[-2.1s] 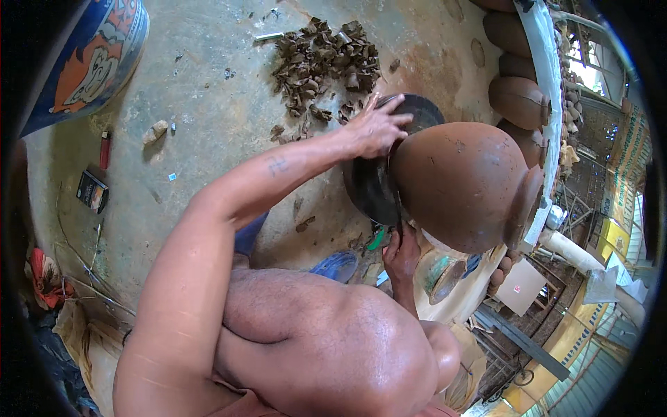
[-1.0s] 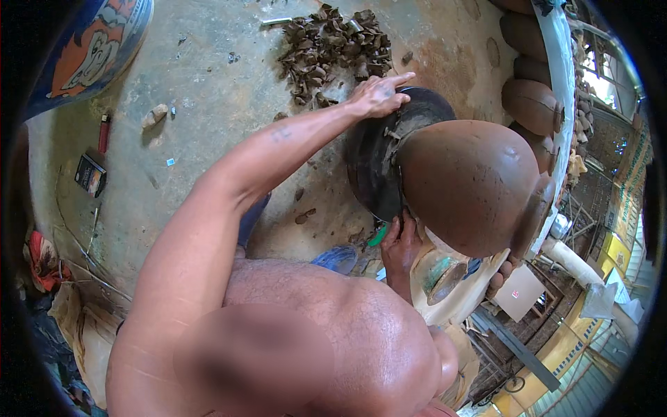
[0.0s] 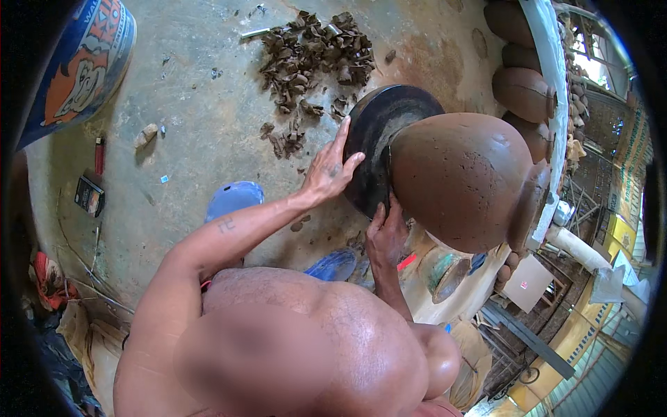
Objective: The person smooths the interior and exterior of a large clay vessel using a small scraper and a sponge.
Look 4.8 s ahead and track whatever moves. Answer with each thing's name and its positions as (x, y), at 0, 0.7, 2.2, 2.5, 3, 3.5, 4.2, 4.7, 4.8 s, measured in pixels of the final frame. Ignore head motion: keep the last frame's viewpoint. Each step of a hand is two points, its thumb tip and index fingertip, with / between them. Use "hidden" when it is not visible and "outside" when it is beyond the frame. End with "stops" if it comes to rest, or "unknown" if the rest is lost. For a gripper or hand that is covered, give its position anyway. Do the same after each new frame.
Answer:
black pottery wheel: (379, 149) (376, 159) (375, 161) (374, 173) (377, 149) stops
thin metal scraper blade: (391, 179) hidden hidden hidden (394, 187) (400, 199) (398, 190) stops
left hand: (361, 158)/(343, 119) (407, 99)/(420, 84) (414, 100)/(422, 80) (371, 161)/(393, 141) (362, 153)/(349, 110) (399, 97)/(401, 73) (351, 214)/(351, 208) (364, 148)/(354, 105) (364, 143)/(357, 102)
right hand: (381, 207)/(391, 193) (400, 225)/(405, 212) (401, 228)/(406, 217) (395, 235)/(399, 222) (386, 209)/(393, 196) (401, 224)/(405, 212) (392, 229)/(398, 218) (384, 205)/(395, 195) (386, 210)/(396, 200)

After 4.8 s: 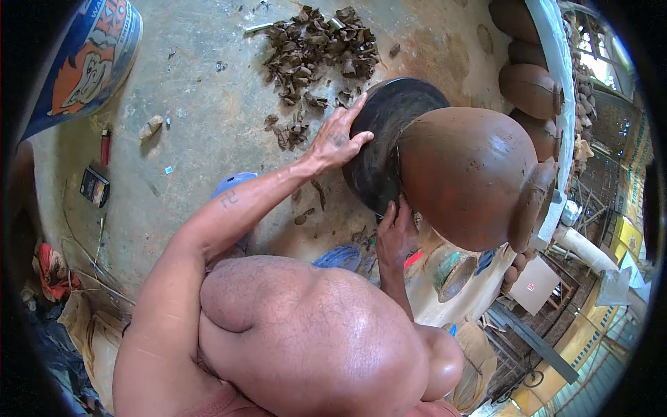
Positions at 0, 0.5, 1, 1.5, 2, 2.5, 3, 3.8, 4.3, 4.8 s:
large clay pot: (474, 179) (474, 179) (483, 179) (483, 179) (483, 179) (483, 179) (483, 179) (483, 179) (483, 174) (448, 147)
black pottery wheel: (384, 144) (380, 161) (338, 145) (338, 145) (338, 145) (338, 145) (338, 145) (338, 145) (327, 163) (303, 153)
thin metal scraper blade: (401, 179) (384, 191) (366, 203) (373, 259) (377, 294) stops
dark grey sponge: hidden hidden (387, 299) (387, 299) (387, 299) (390, 292) (454, 273) (468, 283) (492, 274) (574, 218)
left hand: (369, 136)/(362, 94) (384, 130)/(408, 110) (343, 235)/(358, 219) (312, 57)/(320, 53) (338, 67)/(330, 63) (307, 68)/(303, 64) (286, 87)/(287, 80) (311, 123)/(308, 118) (344, 90)/(340, 84) (349, 70)/(344, 61)
right hand: (392, 204)/(402, 194) (414, 231)/(418, 220) (376, 232)/(383, 222) (368, 268)/(366, 268) (370, 312)/(376, 314) (384, 288)/(398, 292) (445, 280)/(457, 269) (471, 274)/(465, 278) (489, 268)/(496, 274) (550, 208)/(580, 192)

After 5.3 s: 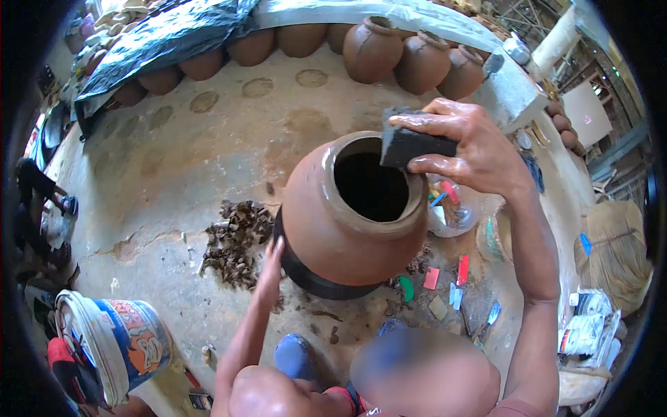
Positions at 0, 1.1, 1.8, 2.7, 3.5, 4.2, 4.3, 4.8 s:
large clay pot: (354, 211) (357, 212) (344, 211) (341, 206) (344, 205) (359, 212) (382, 216) (381, 215)
black pottery wheel: (321, 286) (319, 290) (341, 290) (313, 289) (309, 282) (323, 272) (334, 274) (316, 270)
dark grey sponge: (414, 143) (447, 169) (447, 204) (435, 243) (426, 237) (405, 232) (416, 236) (402, 237)
left hand: (281, 241)/(286, 239) (270, 248)/(275, 250) (307, 282)/(310, 287) (296, 273)/(301, 278) (270, 252)/(270, 248) (299, 278)/(303, 282) (305, 277)/(309, 282) (295, 277)/(297, 284)
right hand: (417, 168)/(396, 121) (434, 185)/(440, 146) (426, 219)/(440, 182) (411, 259)/(431, 226) (408, 252)/(429, 230) (391, 244)/(408, 225) (394, 245)/(410, 226) (381, 247)/(395, 230)

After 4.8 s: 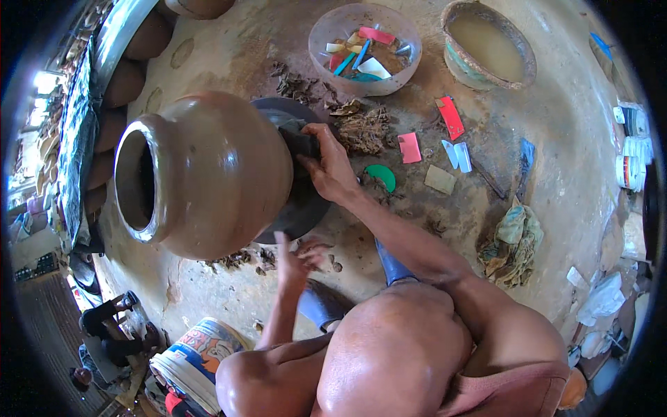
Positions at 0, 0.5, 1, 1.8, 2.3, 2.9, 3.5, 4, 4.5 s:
large clay pot: (206, 175) (206, 181) (225, 163) (242, 150) (236, 156) stops
black pottery wheel: (300, 200) (301, 203) (307, 217) (308, 221) (306, 225) stops
dark grey sponge: (300, 143) (302, 146) (421, 133) (384, 203) stops
left hand: (264, 234)/(282, 231) (267, 231)/(284, 228) (227, 223)/(236, 217) (246, 229)/(251, 224) (248, 229)/(248, 228) (245, 230)/(245, 226) (242, 233)/(244, 230) (235, 233)/(238, 229) (258, 235)/(268, 229)
right hand: (301, 162)/(300, 134) (304, 159)/(308, 134) (415, 138)/(428, 112) (219, 186)/(180, 109) (210, 191)/(173, 118) stops

